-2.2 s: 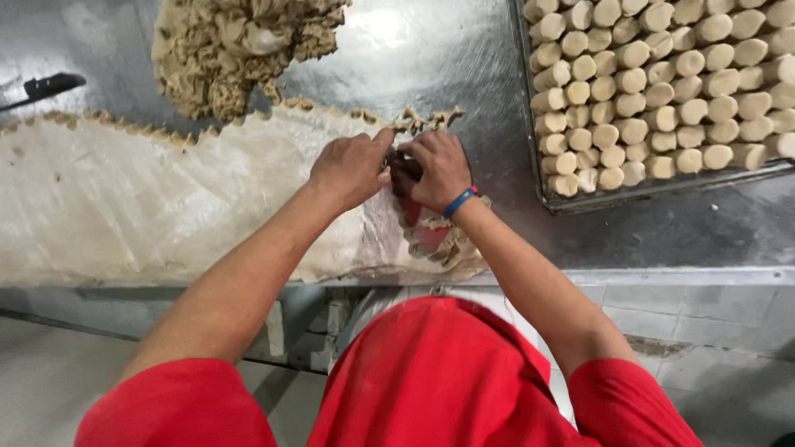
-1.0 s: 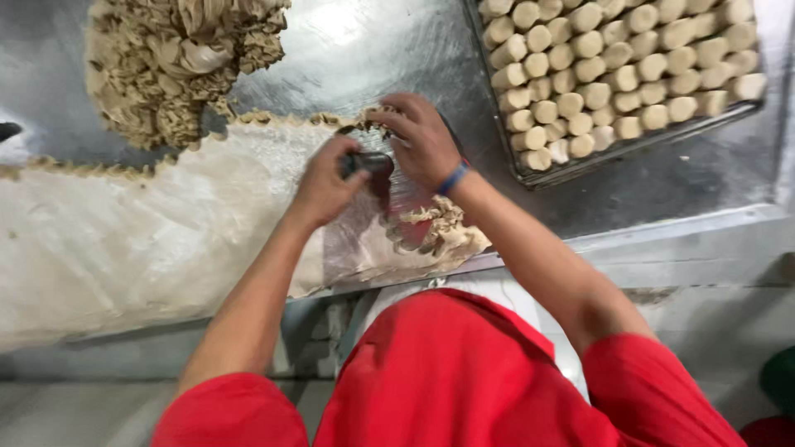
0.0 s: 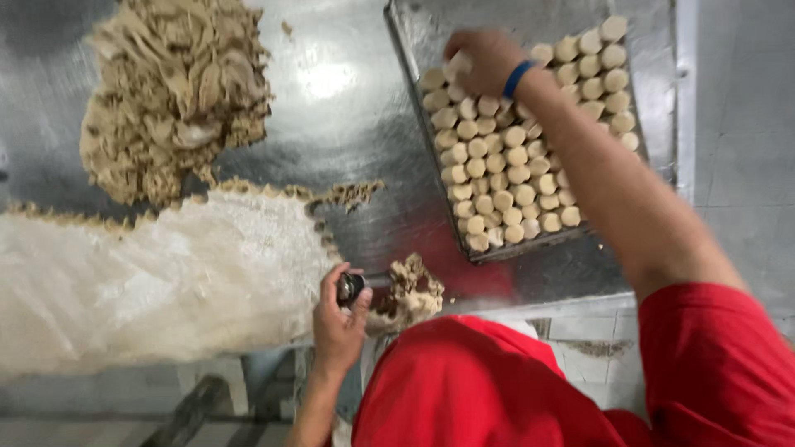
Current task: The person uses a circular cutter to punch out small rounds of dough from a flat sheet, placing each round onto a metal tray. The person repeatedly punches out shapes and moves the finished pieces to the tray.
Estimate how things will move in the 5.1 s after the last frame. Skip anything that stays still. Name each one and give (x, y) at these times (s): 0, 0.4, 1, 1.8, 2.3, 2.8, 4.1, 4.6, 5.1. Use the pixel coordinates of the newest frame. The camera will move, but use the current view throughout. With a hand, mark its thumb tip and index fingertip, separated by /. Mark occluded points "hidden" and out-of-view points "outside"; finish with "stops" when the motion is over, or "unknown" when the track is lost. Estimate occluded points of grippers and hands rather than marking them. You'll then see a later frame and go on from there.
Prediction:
metal cylindrical dough cutter: (358, 287) (316, 316) (345, 305) (329, 296) (340, 307) (333, 275) (375, 249) (409, 305) (307, 290)
stack of dough rounds: hidden hidden hidden hidden hidden hidden (521, 73) (496, 46) hidden
left hand: (365, 289)/(344, 266) (325, 323)/(303, 309) (344, 319)/(336, 303) (332, 306)/(317, 292) (347, 312)/(343, 291) (336, 288)/(322, 273) (379, 258)/(333, 228) (415, 306)/(384, 299) (316, 301)/(296, 291)
right hand: (455, 70)/(448, 47) (396, 203)/(395, 169) (371, 290)/(367, 275) (365, 290)/(360, 266) (369, 278)/(359, 261) (358, 286)/(353, 267) (504, 87)/(511, 56) (499, 47)/(503, 37) (462, 121)/(460, 97)

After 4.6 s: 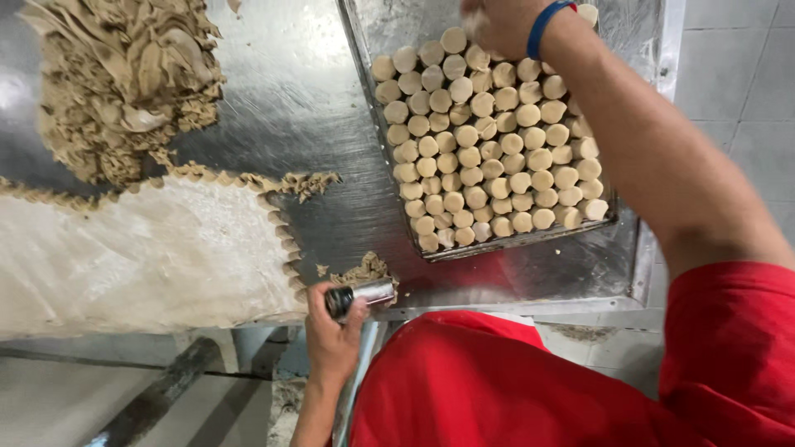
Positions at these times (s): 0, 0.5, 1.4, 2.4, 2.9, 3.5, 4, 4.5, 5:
metal cylindrical dough cutter: (360, 297) (262, 276) (293, 253) (279, 226) (290, 232) (323, 235) (370, 255) (248, 242) (281, 209)
stack of dough rounds: hidden hidden hidden hidden hidden (505, 79) outside hidden hidden
left hand: (364, 299)/(337, 289) (271, 286)/(251, 276) (282, 274)/(276, 254) (285, 236)/(268, 219) (300, 240)/(292, 219) (352, 237)/(318, 206) (376, 261)/(354, 230) (257, 256)/(234, 243) (280, 226)/(267, 199)
right hand: (476, 23)/(481, 12) (420, 112)/(418, 85) (329, 239)/(318, 222) (297, 234)/(292, 214) (340, 249)/(334, 224) (507, 75)/(500, 67) (551, 3)/outside (461, 56)/(463, 26) (300, 216)/(299, 202)

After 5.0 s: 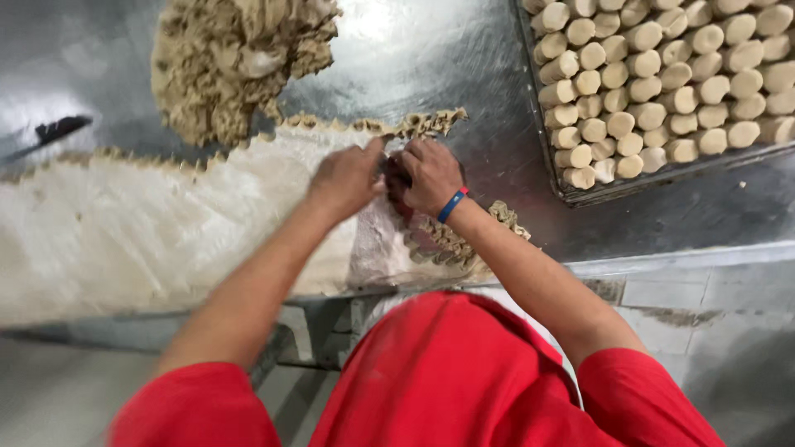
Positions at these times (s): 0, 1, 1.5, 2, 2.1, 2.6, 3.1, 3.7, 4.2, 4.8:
metal cylindrical dough cutter: (385, 165) (386, 169) (394, 270) (403, 259) (402, 259) (389, 239) (431, 213) (458, 219) (425, 225) (388, 254)
stack of dough rounds: hidden hidden hidden hidden hidden (417, 238) (455, 169) outside hidden hidden
left hand: (384, 184)/(372, 155) (391, 190)/(402, 161) (401, 279)/(382, 264) (403, 270)/(393, 255) (407, 266)/(396, 251) (377, 230)/(380, 227) (447, 222)/(407, 188) (460, 211)/(437, 191) (423, 222)/(403, 204) (394, 266)/(379, 248)
right hand: (400, 176)/(400, 160) (398, 135)/(385, 119) (428, 288)/(425, 243) (425, 283)/(419, 252) (426, 287)/(421, 258) (441, 244)/(435, 216) (480, 150)/(449, 139) outside unknown

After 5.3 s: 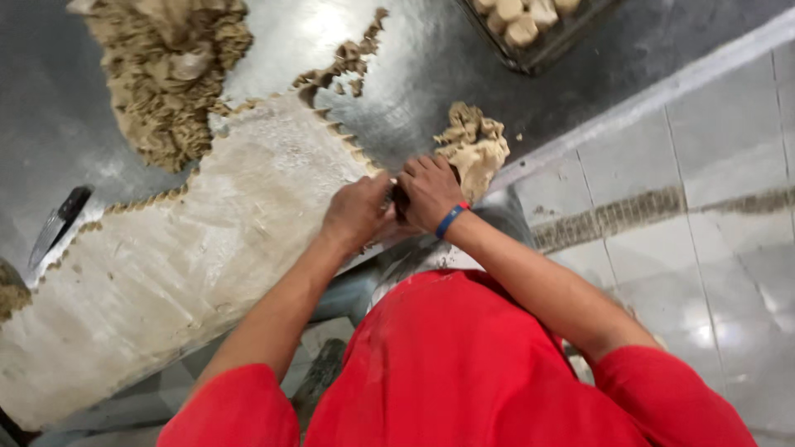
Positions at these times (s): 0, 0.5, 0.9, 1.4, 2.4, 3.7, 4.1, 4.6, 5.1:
metal cylindrical dough cutter: (393, 192) (362, 187) (375, 190) (355, 175) (427, 96) (406, 131) (415, 140) (420, 144) (420, 155)
left hand: (392, 206)/(382, 188) (366, 199)/(346, 186) (385, 196)/(378, 180) (365, 189)/(346, 168) (457, 114)/(442, 85) (403, 123)/(374, 123) (412, 129)/(384, 131) (417, 133)/(389, 135) (416, 144)/(390, 144)
right hand: (404, 198)/(405, 184) (409, 189)/(400, 167) (400, 164)/(396, 156) (400, 171)/(394, 153) (455, 75)/(416, 77) outside outside outside outside

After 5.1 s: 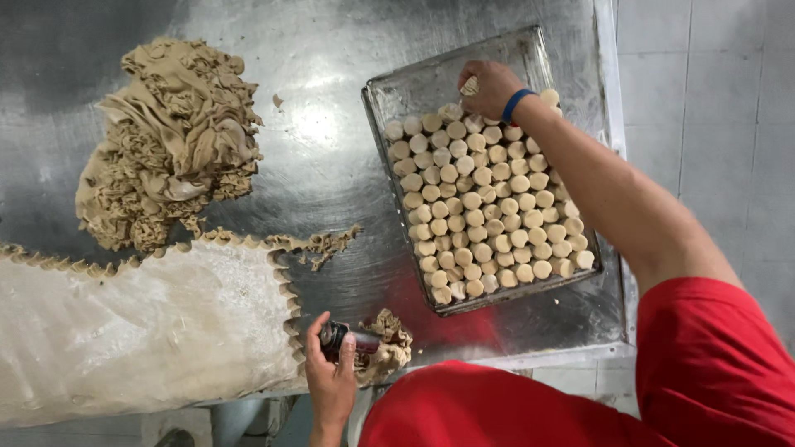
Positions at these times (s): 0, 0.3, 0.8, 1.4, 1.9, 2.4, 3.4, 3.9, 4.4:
metal cylindrical dough cutter: (349, 339) (353, 336) (352, 325) (316, 323) (289, 309) (294, 314) (283, 308) (283, 281) (293, 288)
stack of dough rounds: (470, 87) (489, 82) hidden hidden hidden hidden hidden hidden hidden
left hand: (350, 333)/(330, 315) (352, 330)/(332, 312) (361, 322)/(341, 303) (331, 336)/(320, 320) (293, 321)/(279, 303) (296, 325)/(298, 304) (284, 316)/(280, 294) (283, 294)/(273, 275) (301, 296)/(298, 272)
right hand: (461, 104)/(462, 87) (480, 91)/(477, 72) (465, 112)/(458, 89) (362, 284)/(362, 267) (317, 308)/(314, 290) (324, 292)/(316, 283) (331, 322)/(327, 310) (301, 291)/(298, 275) (333, 306)/(328, 285)

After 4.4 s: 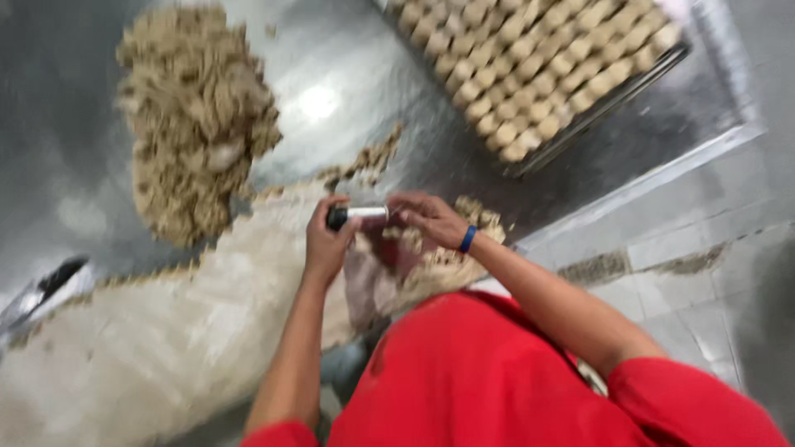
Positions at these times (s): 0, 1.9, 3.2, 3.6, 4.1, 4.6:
metal cylindrical dough cutter: (356, 216) (366, 236) (316, 201) (319, 196) hidden hidden
left hand: (367, 221)/(355, 200) (385, 239)/(355, 237) (322, 213)/(302, 193) (326, 208)/(313, 189) (374, 165)/(354, 132) unknown

